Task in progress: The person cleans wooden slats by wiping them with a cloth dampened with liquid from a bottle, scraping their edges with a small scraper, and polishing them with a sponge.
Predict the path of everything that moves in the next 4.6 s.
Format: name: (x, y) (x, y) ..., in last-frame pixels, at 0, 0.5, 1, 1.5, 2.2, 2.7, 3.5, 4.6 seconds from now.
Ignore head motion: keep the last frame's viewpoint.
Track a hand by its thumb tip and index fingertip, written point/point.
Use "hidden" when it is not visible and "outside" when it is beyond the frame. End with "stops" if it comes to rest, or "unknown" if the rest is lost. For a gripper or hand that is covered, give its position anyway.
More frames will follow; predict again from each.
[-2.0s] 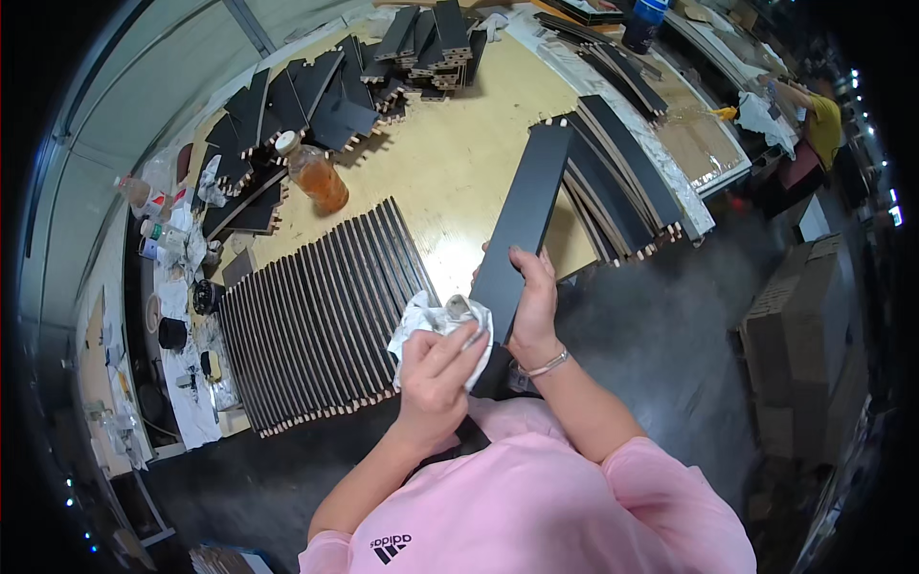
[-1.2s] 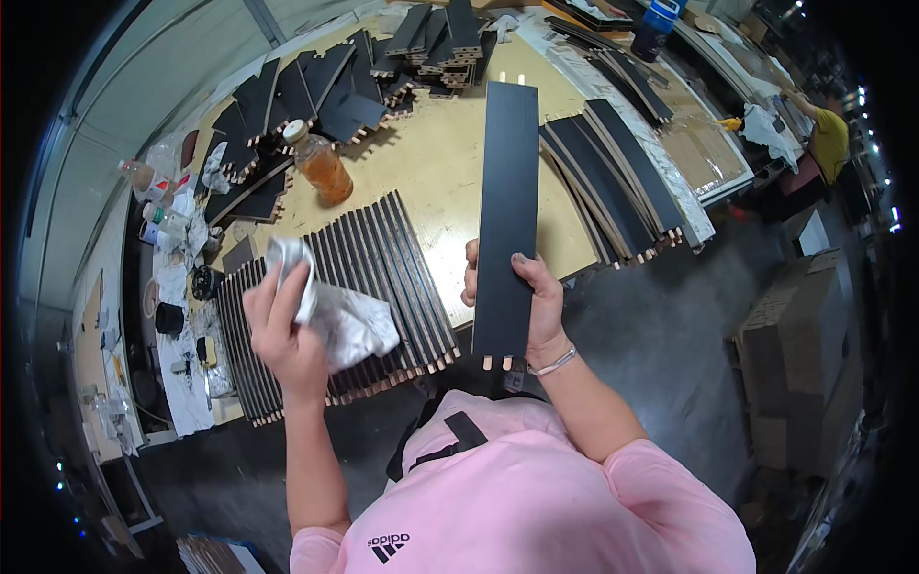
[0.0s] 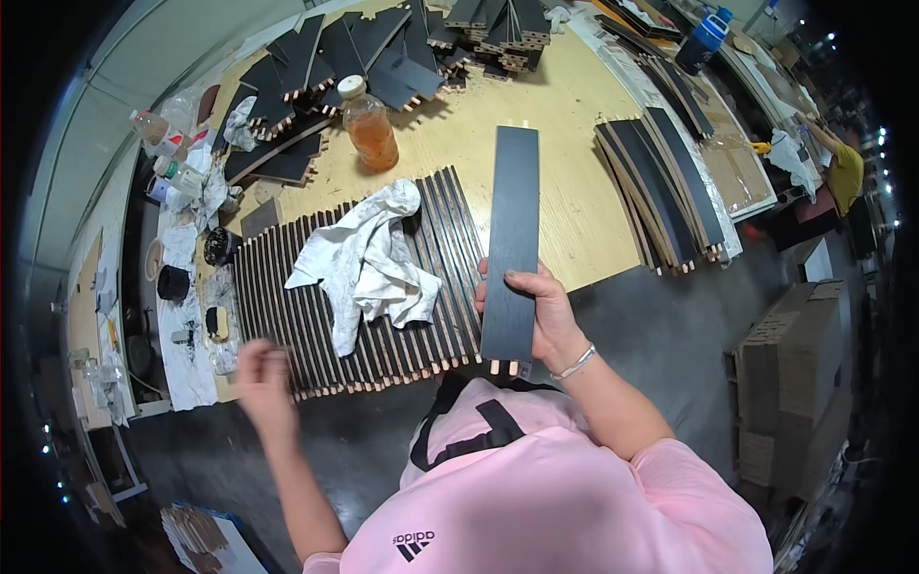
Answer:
black wooden slat with dowels: (513, 241) (572, 243) (559, 250) (510, 261) (483, 282) (462, 293) (480, 276) (373, 263)
small flat metal scraper: (279, 352) (504, 356) (513, 366) (518, 374) (515, 387) (509, 395) (510, 388) (232, 361)
left hand: (277, 353)/(271, 344) (490, 364)/(497, 345) (497, 378)/(507, 358) (493, 382)/(517, 361) (490, 393)/(514, 373) (485, 400)/(506, 382) (480, 397)/(504, 378) (266, 325)/(255, 311)
right hand: (509, 272)/(487, 266) (543, 242)/(511, 253) (532, 245)/(499, 266) (504, 255)/(475, 274) (482, 272)/(454, 292) (468, 282)/(444, 302) (479, 264)/(456, 287) (467, 259)/(463, 248)

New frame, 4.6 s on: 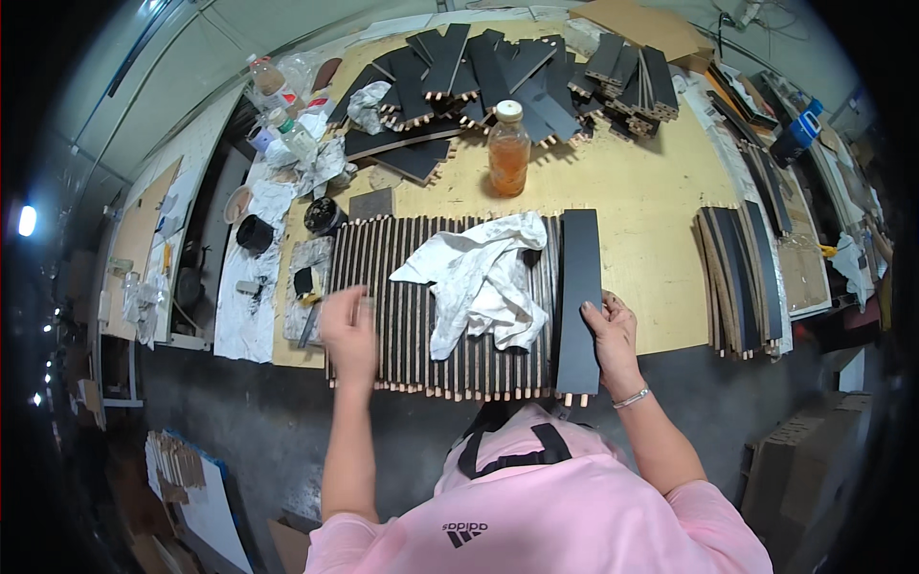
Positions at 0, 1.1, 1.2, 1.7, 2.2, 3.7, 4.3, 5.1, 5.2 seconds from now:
black wooden slat with dowels: (580, 301) (424, 263) (424, 263) (424, 263) (424, 263) (552, 275) (611, 304) (772, 309) (778, 316)
white cloth: (478, 281) (423, 297) (408, 294) (413, 293) (434, 293) (436, 348) (588, 318) (661, 390) (640, 393)
bottle of amber liquid: (508, 152) (504, 147) (493, 144) (451, 218) (501, 210) (494, 171) stops
left hand: (368, 308)/(362, 292) (398, 310)/(410, 289) (382, 309)/(394, 286) (397, 290)/(394, 254) (418, 290)/(420, 256) (432, 363)/(452, 345) (573, 313)/(610, 290) (641, 416)/(671, 415) (625, 398)/(653, 391)
right hand: (584, 306)/(581, 294) (495, 165)/(528, 128) (489, 162)/(514, 125) (489, 242)/(454, 187) (522, 226)/(488, 188) (504, 312)/(528, 258) (605, 315)/(579, 296) (740, 318)/(719, 278) (746, 319)/(724, 284)

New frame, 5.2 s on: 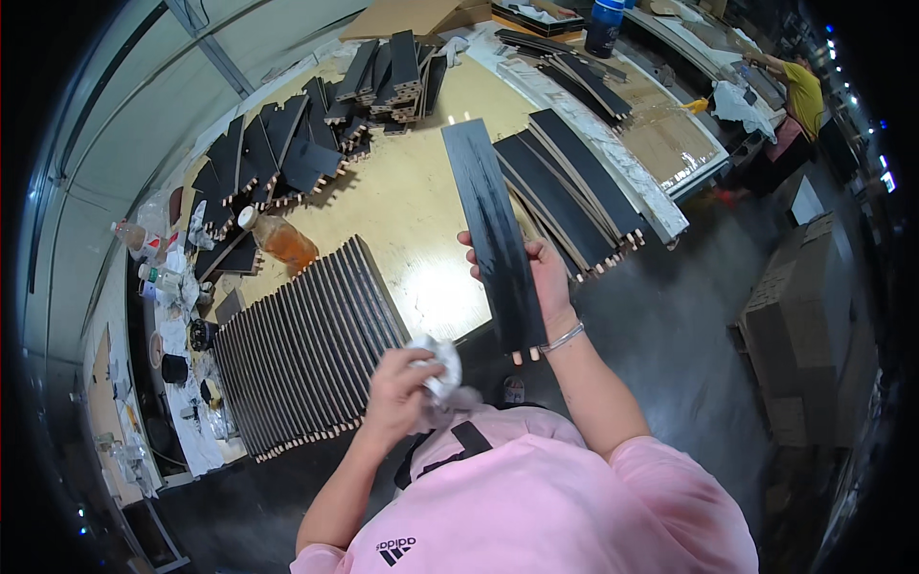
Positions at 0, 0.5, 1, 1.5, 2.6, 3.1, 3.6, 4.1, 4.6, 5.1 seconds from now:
black wooden slat with dowels: (495, 234) (487, 336) (532, 326) (476, 318) (505, 321) (553, 192) stops
black wooden slat with dowels: hidden hidden hidden hidden hidden hidden (402, 302) (402, 288) (405, 385) (409, 381)
black wooden slat with dowels: hidden hidden hidden hidden hidden hidden (375, 318) (345, 330) stops
white cloth: (438, 376) (427, 305) (459, 352) (464, 412) (353, 347) (350, 356) (323, 386) (393, 378) (347, 335) (344, 334)
left hand: (421, 388)/(444, 371) (391, 272)/(418, 238) (442, 318)/(457, 279) (426, 434)/(450, 421) (329, 338)/(333, 322) (357, 362)/(359, 347) (290, 376)/(286, 362) (412, 409)/(427, 395) (328, 308)/(337, 282) (333, 330)/(339, 300)
right hand: (522, 248)/(471, 229) (508, 329)/(465, 319) (527, 316)/(518, 288) (503, 295)/(466, 298) (484, 308)/(503, 260) (503, 210)/(508, 192) (408, 323)/(411, 335) (438, 300)/(401, 317) (433, 385)/(403, 397) (452, 399)/(416, 410)

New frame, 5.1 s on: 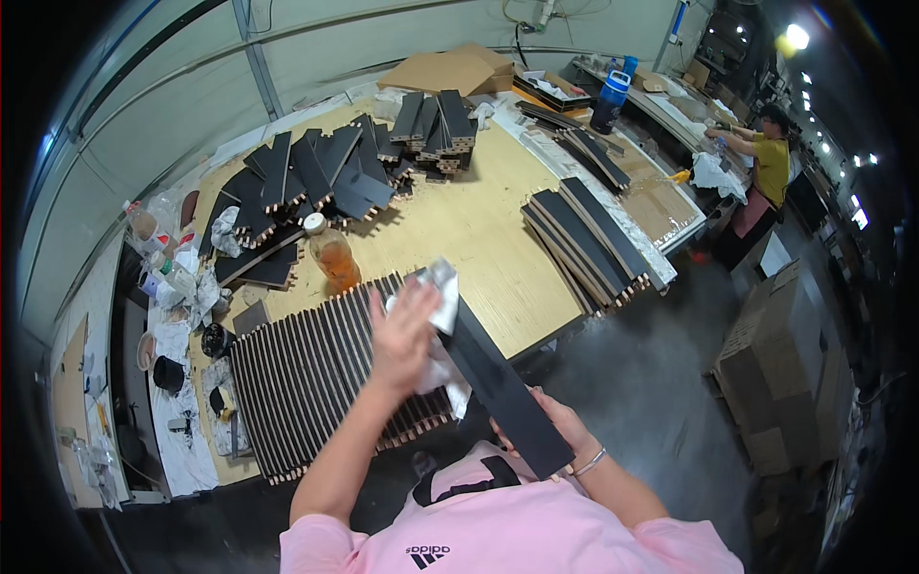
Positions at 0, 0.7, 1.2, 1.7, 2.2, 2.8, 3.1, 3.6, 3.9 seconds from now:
black wooden slat with dowels: (491, 376) (515, 299) (504, 296) (503, 334) (509, 349) (532, 342) (549, 328) (556, 327) (550, 340)
white cloth: (438, 330) (494, 387) (466, 384) (454, 382) (499, 405) (502, 403) (498, 373) (522, 394) (497, 357)
left hand: (425, 327)/(440, 298) (465, 374)/(485, 356) (439, 362)/(451, 352) (438, 365)/(439, 341) (495, 428)/(529, 416) (517, 438)/(537, 424) (490, 380)/(511, 354) (505, 409)/(529, 391) (476, 336)/(491, 324)
right hand: (530, 389)/(497, 402) (542, 313)/(507, 321) (531, 305)/(493, 315) (516, 346)/(501, 311) (523, 349)/(506, 320) (554, 340)/(534, 315) (571, 322)/(543, 306) (581, 319)/(550, 305) (581, 336)/(549, 316)

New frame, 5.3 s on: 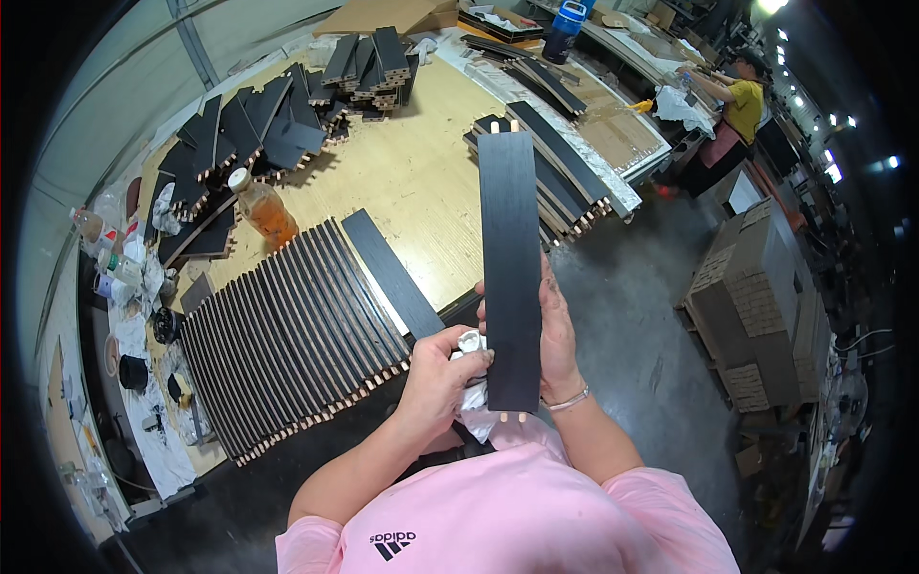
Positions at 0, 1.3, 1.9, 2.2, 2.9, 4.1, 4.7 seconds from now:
black wooden slat with dowels: (511, 270) (505, 276) (517, 281) (511, 281) (464, 328) (530, 168) (540, 160)
white cloth: (474, 380) (458, 354) (469, 360) (465, 357) (310, 235) (394, 396) (389, 397)
left hand: (487, 357)/(493, 345) (478, 354)/(467, 323) (486, 363)/(474, 327) (474, 365)/(471, 327) (277, 200)/(287, 189) (370, 381)/(381, 378) (353, 377)/(366, 372)
right hand: (549, 276)/(516, 242) (536, 272)/(497, 254) (546, 281)/(508, 261) (540, 279)/(505, 257) (501, 326)/(452, 315) (518, 169)/(521, 154) (394, 305)/(398, 266)

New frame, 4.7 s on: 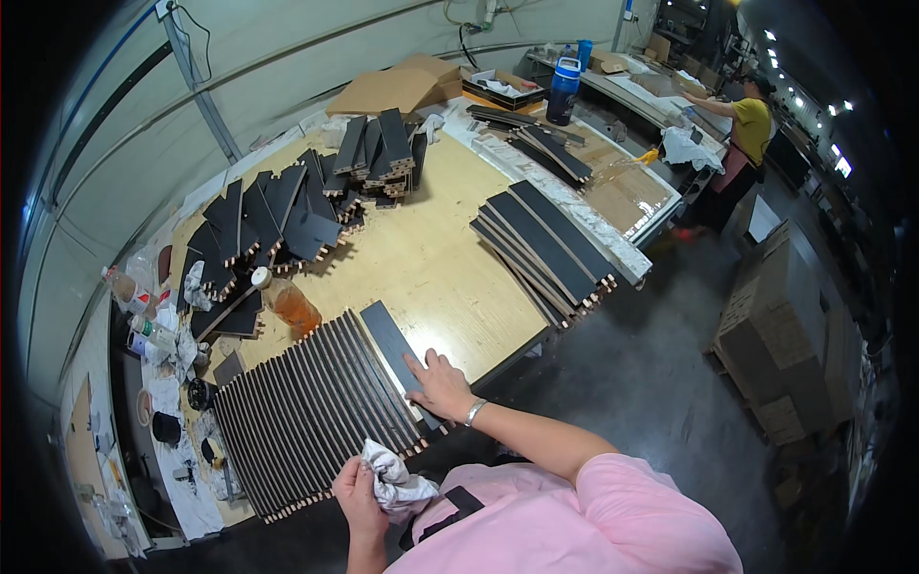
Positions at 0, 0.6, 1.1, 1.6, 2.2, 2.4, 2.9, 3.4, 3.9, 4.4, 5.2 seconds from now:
black wooden slat with dowels: (406, 360) (432, 363) (454, 383) (460, 399) (446, 380) (420, 406) (427, 350) (381, 345) (393, 343) (409, 353) (409, 364)
white cloth: (396, 482) (354, 432) (419, 425) (369, 366) (442, 420) (369, 350) (323, 429) (299, 418) (299, 418) (299, 418) (433, 434)
left hand: (366, 463)/(377, 459) (311, 407)/(300, 377) (469, 441)/(485, 434) (311, 332)/(315, 315) (467, 460)/(482, 450) (364, 362)/(374, 346) (322, 431)/(320, 416) (390, 388)/(388, 379) (398, 382)/(398, 378) (354, 397)/(349, 399) (445, 455)/(460, 435)
right hand: (408, 396)/(410, 359) (448, 356)/(429, 366) (479, 388)/(455, 391) (477, 395)/(448, 405) (480, 377)/(451, 389) (455, 400)/(425, 413) (469, 350)/(435, 358) (435, 363)/(410, 359) (446, 354)/(414, 364) (462, 357)/(420, 374) (457, 377)/(428, 389)

